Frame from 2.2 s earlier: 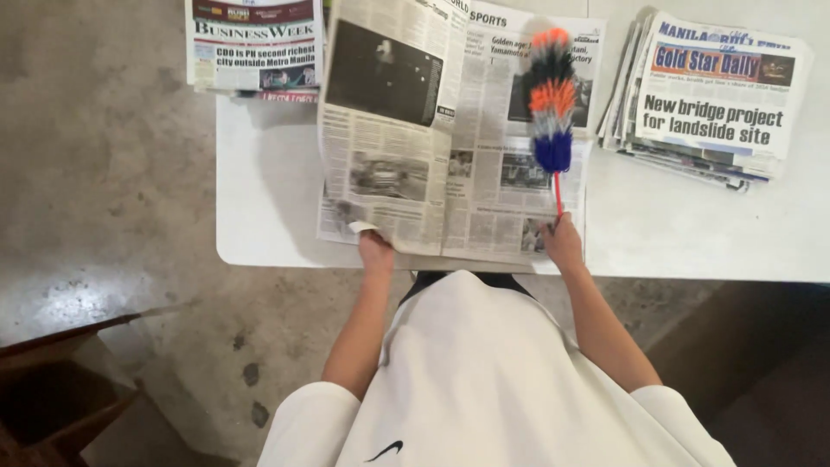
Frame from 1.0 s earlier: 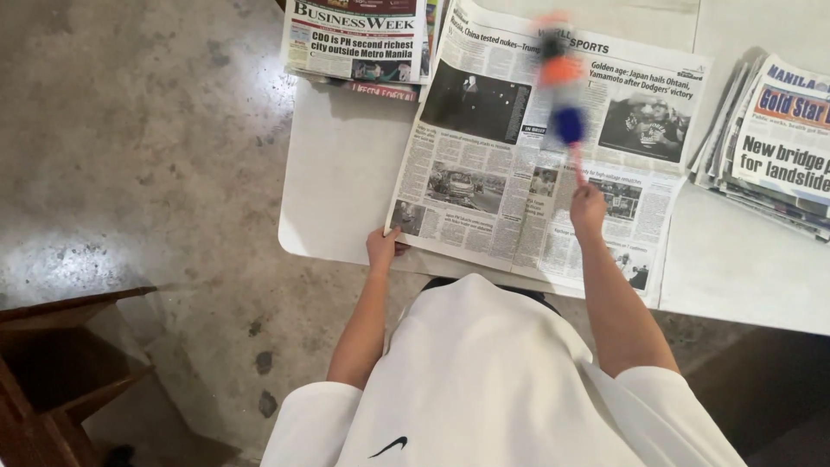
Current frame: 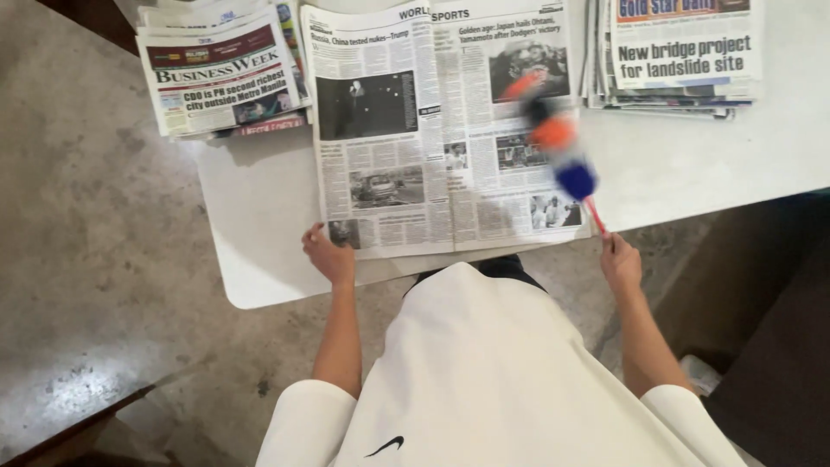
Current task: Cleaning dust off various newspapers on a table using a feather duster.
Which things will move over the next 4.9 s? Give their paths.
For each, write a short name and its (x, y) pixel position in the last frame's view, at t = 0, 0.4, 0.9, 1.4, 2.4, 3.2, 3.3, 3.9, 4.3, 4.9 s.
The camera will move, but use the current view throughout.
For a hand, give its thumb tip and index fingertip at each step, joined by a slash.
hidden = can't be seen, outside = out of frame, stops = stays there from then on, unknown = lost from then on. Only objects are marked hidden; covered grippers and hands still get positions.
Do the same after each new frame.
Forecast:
multicolored feather duster: (560, 150) (597, 118) (514, 130) (625, 50) (555, 109) (370, 111) (428, 121) (466, 182) (426, 211) (328, 229)
single loose newspaper: (444, 130) (450, 126) (449, 132) (445, 144) (460, 158) (457, 161) (460, 160) (453, 148) (461, 144) (452, 150)
left hand: (341, 240)/(322, 225) (466, 225)/(473, 221) (526, 234)/(526, 213) (514, 229)/(520, 221) (310, 285)/(303, 288) (383, 201)/(397, 211) (395, 215)/(405, 219) (413, 245)/(412, 246) (405, 294)/(409, 295) (383, 280)/(393, 282)
right hand: (609, 236)/(608, 243) (630, 207)/(623, 214) (603, 171)/(600, 176) (644, 137)/(634, 156) (548, 211)/(567, 205) (530, 241)/(529, 209) (532, 240)/(531, 209) (538, 223)/(533, 196) (549, 212)/(538, 188) (546, 216)/(533, 191)

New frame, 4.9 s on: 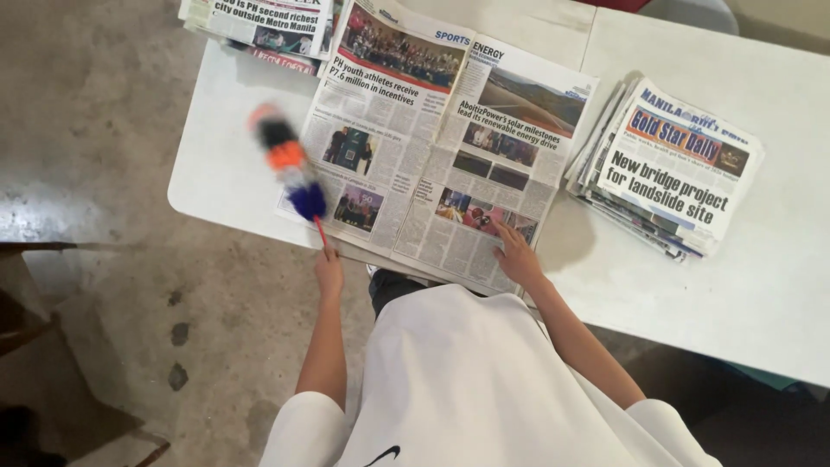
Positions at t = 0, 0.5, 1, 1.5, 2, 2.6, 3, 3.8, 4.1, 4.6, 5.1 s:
multicolored feather duster: (294, 175) (447, 124) (516, 130) (473, 194) (516, 179) (519, 148) (684, 124) (485, 146) (486, 150) (517, 123) (408, 113)
single loose newspaper: (434, 150) (421, 138) (422, 132) (427, 109) (434, 115) (443, 125) (443, 140) (435, 151) (432, 150) (439, 148) (432, 147)
left hand: (327, 245)/(337, 251) (459, 200)/(454, 208) (405, 227)/(405, 181) (397, 201)/(405, 157) (441, 260)/(462, 244) (464, 254)/(466, 250) (438, 223)/(442, 221) (313, 203)/(320, 193) (264, 203)/(289, 195) (289, 188)/(263, 181) (409, 189)/(412, 185)
right hand: (494, 248)/(493, 220) (436, 224)/(432, 222) (501, 233)/(497, 230) (498, 286)/(494, 284) (516, 277)/(517, 279) (549, 240)/(547, 242) (605, 232)/(593, 230) (492, 240)/(485, 243) (497, 241)/(490, 248) (503, 219)/(492, 224) (444, 239)/(443, 231)

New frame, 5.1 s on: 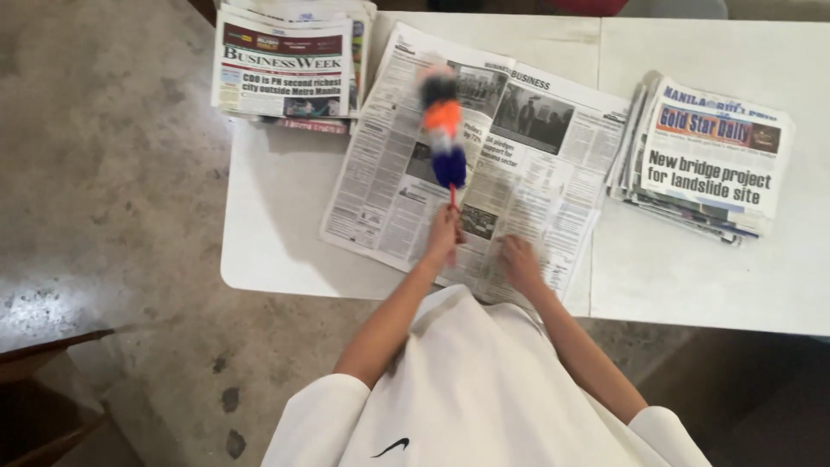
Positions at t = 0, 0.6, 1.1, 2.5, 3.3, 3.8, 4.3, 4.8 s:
multicolored feather duster: (445, 140) (481, 172) (451, 229) (619, 173) (719, 214) (571, 188) (551, 170) (462, 140)
single loose newspaper: (475, 169) (483, 179) (481, 173) (487, 155) (477, 154) (465, 166) (466, 167) (471, 161)
left hand: (456, 212)/(457, 207) (420, 221)/(419, 224) (407, 286)/(408, 289) (496, 246)/(491, 209) (483, 233)/(484, 230) (391, 226)/(399, 218) (382, 214)/(358, 192) (489, 268)/(455, 193)
right hand: (499, 256)/(495, 247) (534, 271)/(527, 245) (533, 264)/(525, 242) (610, 262)/(598, 262) (637, 288)/(621, 290) (556, 264)/(548, 273) (536, 246)/(531, 254) (454, 229)/(471, 220)

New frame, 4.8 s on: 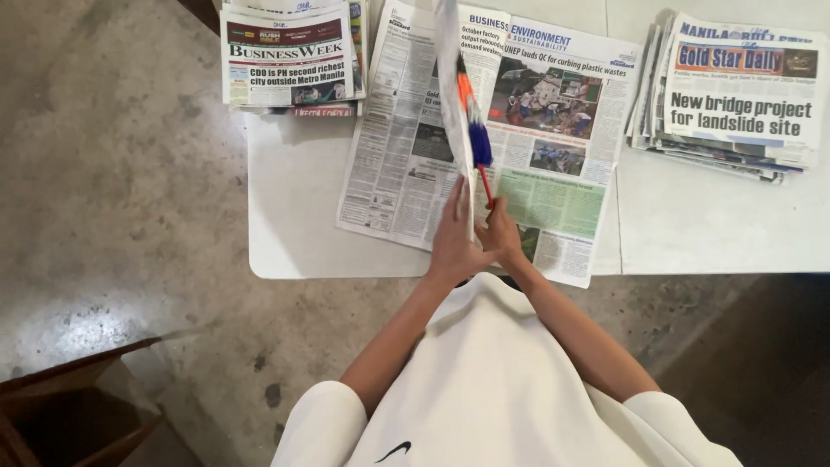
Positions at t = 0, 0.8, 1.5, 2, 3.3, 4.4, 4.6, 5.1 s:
multicolored feather duster: (475, 125) (521, 138) (481, 112) (425, 114) (384, 189) (612, 122) (510, 191) (613, 201)
left hand: (510, 254)/(469, 180) (350, 228)/(323, 223) (465, 193)/(467, 199) (428, 182)/(435, 186) (389, 261)/(389, 261) (460, 235)/(460, 202) (453, 229)/(457, 198) (457, 222)/(462, 196)
right hand: (473, 217)/(490, 206) (534, 225)/(534, 222) (553, 241)/(555, 215) (558, 254)/(557, 225) (551, 243)/(553, 230) (582, 232)/(580, 229) (583, 273)/(580, 263) (628, 308)/(620, 317)

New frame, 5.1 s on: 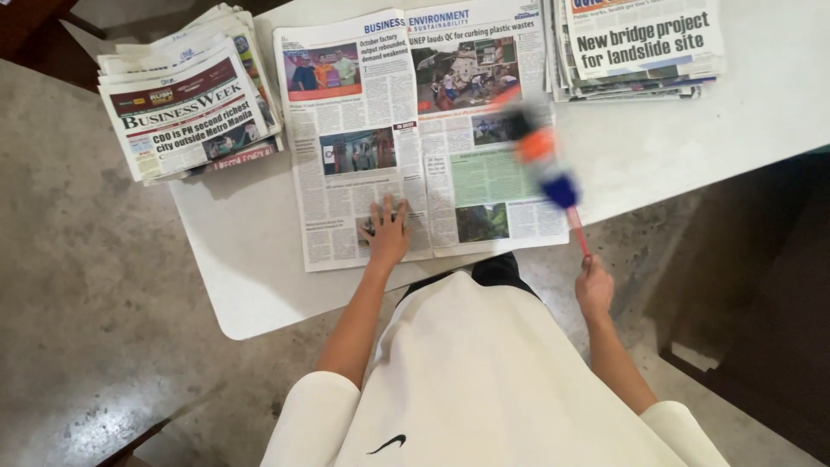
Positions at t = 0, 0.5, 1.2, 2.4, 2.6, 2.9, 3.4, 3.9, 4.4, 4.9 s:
multicolored feather duster: (546, 163) (589, 130) (621, 79) (594, 79) (596, 94) (597, 83) (568, 82) (430, 125) (398, 155) (366, 184)
single loose newspaper: (420, 136) (435, 143) (437, 152) (414, 145) (420, 145) (410, 148) (418, 151) stops
left hand: (407, 227)/(405, 201) (495, 250)/(506, 228) (513, 236)/(517, 226) (472, 183)/(471, 180) (422, 173)/(421, 167) (331, 197)/(330, 185) (309, 243)/(302, 247) (411, 219)/(415, 212) (358, 222)/(363, 215) (350, 256)/(354, 255)
right hand: (589, 260)/(585, 270) (615, 234)/(604, 247) (626, 194)/(618, 208) (537, 189)/(560, 194) (541, 197)/(563, 203) (542, 193)/(561, 200) (570, 189)/(560, 202) (459, 223)/(461, 239) (497, 231)/(490, 206) (500, 225)/(497, 199)

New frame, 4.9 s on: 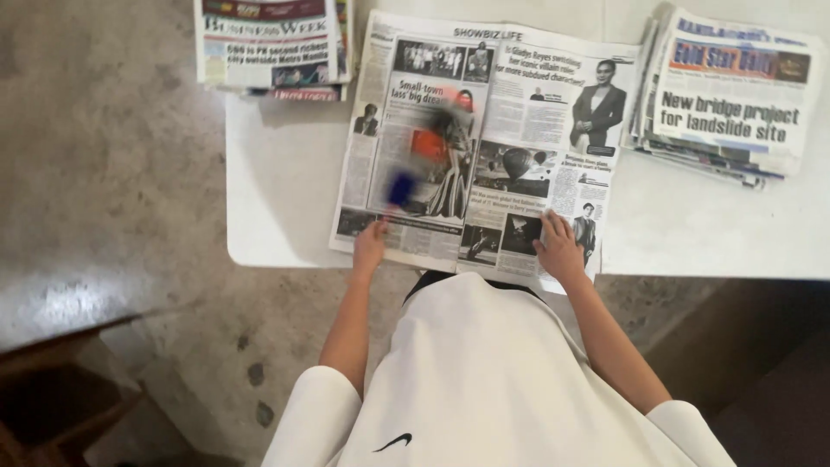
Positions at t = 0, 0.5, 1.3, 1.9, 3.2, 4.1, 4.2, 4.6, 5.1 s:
multicolored feather duster: (418, 161) (317, 200) (449, 136) (507, 169) (727, 194) (398, 162) (370, 203) (434, 132) (432, 130)
single loose newspaper: (477, 149) (479, 142) (480, 148) (469, 129) (487, 144) (399, 144) (396, 148) (396, 154) (405, 155)
left hand: (379, 227)/(383, 226) (352, 265)/(365, 268) (480, 215)/(473, 199) (427, 211)/(427, 178) (526, 248)/(527, 245) (328, 234)/(324, 238) (318, 234)/(319, 242) (319, 235)/(295, 238) (340, 249)/(329, 244)
right hand: (536, 243)/(541, 216) (535, 232)/(538, 211) (514, 228)/(509, 220) (545, 271)/(541, 262) (659, 288)/(639, 302) (470, 241)/(474, 239) (458, 245)/(464, 243) (477, 229)/(474, 231) (486, 210)/(493, 228)

